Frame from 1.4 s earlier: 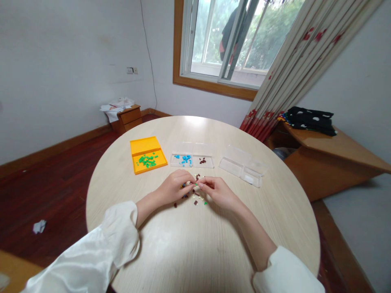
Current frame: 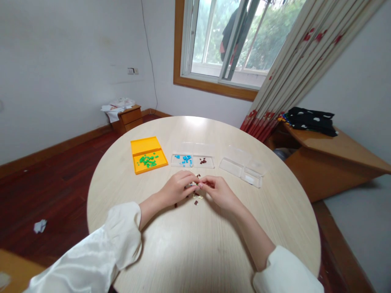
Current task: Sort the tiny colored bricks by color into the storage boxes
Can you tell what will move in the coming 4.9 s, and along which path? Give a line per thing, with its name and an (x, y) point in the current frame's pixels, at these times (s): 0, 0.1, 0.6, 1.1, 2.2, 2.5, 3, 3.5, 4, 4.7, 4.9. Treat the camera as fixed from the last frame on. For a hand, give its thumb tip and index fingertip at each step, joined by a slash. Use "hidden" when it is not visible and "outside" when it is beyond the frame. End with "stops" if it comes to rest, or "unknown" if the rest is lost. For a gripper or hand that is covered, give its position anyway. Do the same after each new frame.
tiny green brick: (198, 184) (198, 183) (197, 180) (150, 152) hidden hidden hidden hidden hidden hidden hidden
tiny blue brick: hidden hidden hidden (201, 180) (194, 179) (193, 178) (178, 159) hidden hidden hidden hidden
tiny blue brick: hidden hidden hidden hidden hidden hidden (188, 190) (195, 179) (195, 180) (179, 160) hidden
left hand: (199, 187)/(200, 185) (199, 185)/(198, 185) (196, 184)/(198, 182) (150, 153)/(151, 153) (194, 181)/(196, 180) (190, 177)/(192, 178) (178, 160)/(179, 159) (193, 176)/(192, 177) (194, 180)/(195, 183) (178, 162)/(180, 161) (185, 169)/(188, 168)
right hand: (197, 184)/(195, 187) (196, 184)/(195, 187) (198, 179)/(196, 187) (203, 181)/(199, 180) (192, 179)/(191, 181) (192, 178)/(189, 181) (188, 193)/(190, 192) (196, 181)/(193, 181) (195, 182)/(194, 183) (194, 185)/(192, 188) (195, 181)/(192, 184)

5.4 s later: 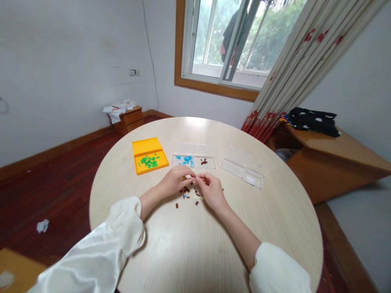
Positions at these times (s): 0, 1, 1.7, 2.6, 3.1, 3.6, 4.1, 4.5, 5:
tiny blue brick: hidden hidden hidden hidden (209, 188) (207, 186) (198, 181) (182, 161) hidden
left hand: (195, 179)/(196, 180) (177, 162)/(179, 161) (185, 169)/(186, 169) (191, 176)/(192, 177) (175, 163)/(177, 164) (179, 163)/(182, 161) (198, 183)/(200, 182) (180, 162)/(183, 162) (180, 164)/(183, 160)
right hand: (195, 178)/(193, 180) (186, 188)/(181, 189) (193, 187)/(189, 188) (198, 176)/(199, 177) (215, 184)/(212, 187) (210, 186)/(208, 188) (198, 180)/(196, 183) (189, 193)/(187, 196) (188, 196)/(185, 197)

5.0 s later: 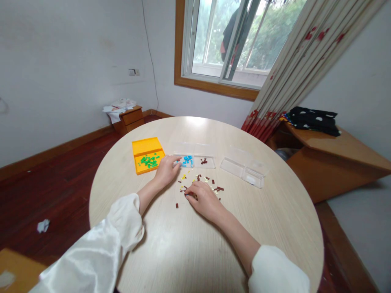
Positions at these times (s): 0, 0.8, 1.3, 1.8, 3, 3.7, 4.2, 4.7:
tiny blue brick: (186, 195) (196, 180) (196, 179) (177, 159) hidden hidden hidden hidden
left hand: (180, 163)/(183, 160) (193, 179)/(195, 180) (195, 180)/(195, 182) (176, 161)/(178, 162) (196, 184)/(193, 187) (196, 178)/(199, 179) stops
right hand: (188, 196)/(185, 197) (198, 180)/(195, 183) (196, 179)/(194, 182) (220, 178)/(216, 180) (218, 163)/(215, 157) (203, 176)/(198, 174) (201, 177)/(198, 177) (208, 168)/(204, 167)

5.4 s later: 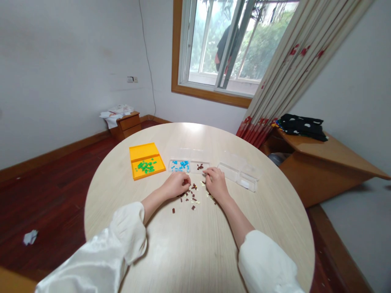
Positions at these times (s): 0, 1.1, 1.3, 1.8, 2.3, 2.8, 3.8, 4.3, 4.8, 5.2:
clear plastic box of brown bricks: (199, 167) (196, 175) stops
left hand: (186, 185)/(189, 187) (187, 175)/(190, 174) (189, 178)/(190, 177) (189, 183)/(186, 187) (193, 189)/(194, 190) (191, 188)/(194, 189) (190, 174)/(192, 172) (188, 180)/(186, 184) (191, 186)/(192, 188) (190, 185)/(191, 187)
right hand: (208, 175)/(201, 173) (201, 183)/(197, 184) (207, 181)/(203, 180) (210, 190)/(206, 192) (214, 173)/(212, 166) (207, 186)/(203, 188) (209, 189)/(205, 192) (217, 171)/(215, 171) (197, 185)/(193, 185) (197, 187)/(194, 188)

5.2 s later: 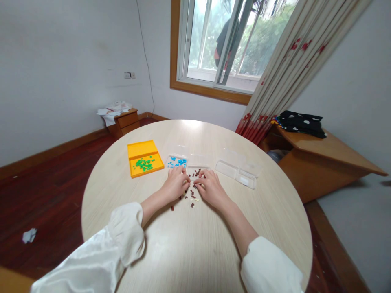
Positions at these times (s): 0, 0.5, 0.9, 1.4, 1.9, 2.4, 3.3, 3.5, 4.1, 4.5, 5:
left hand: (189, 182)/(190, 184) (188, 172)/(191, 163) (188, 172)/(184, 179) (192, 189)/(194, 191) (192, 186)/(193, 189) (190, 174)/(194, 166) (193, 190)/(192, 192) (193, 191)/(192, 193) (192, 194)/(194, 196) (189, 175)/(192, 176) (187, 173)/(189, 173)
right hand: (196, 184)/(193, 186) (193, 186)/(192, 187) (195, 184)/(193, 186) (208, 169)/(204, 166) (198, 188)/(196, 186) (197, 188)/(196, 190) (201, 189)/(199, 190) (201, 188)/(199, 191) (209, 170)/(206, 167) (197, 189)/(197, 191) (196, 193)/(193, 197)

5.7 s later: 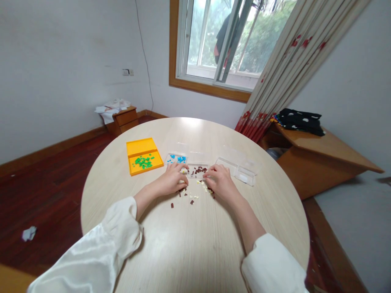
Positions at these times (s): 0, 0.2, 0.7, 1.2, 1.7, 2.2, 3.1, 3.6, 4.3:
left hand: (186, 185)/(187, 187) (186, 187)/(187, 188) (189, 169)/(191, 169) (174, 161)/(172, 170) (174, 179)/(174, 181) (175, 176)/(175, 179) (180, 166)/(178, 171) (178, 176)/(180, 178) (177, 173)/(179, 176)
right hand: (205, 177)/(202, 178) (203, 182)/(200, 182) (201, 182)/(199, 184) (202, 183)/(200, 186) (206, 168)/(205, 165) (189, 185)/(186, 185) (205, 168)/(202, 167) (197, 187)/(193, 190) (202, 175)/(199, 177)

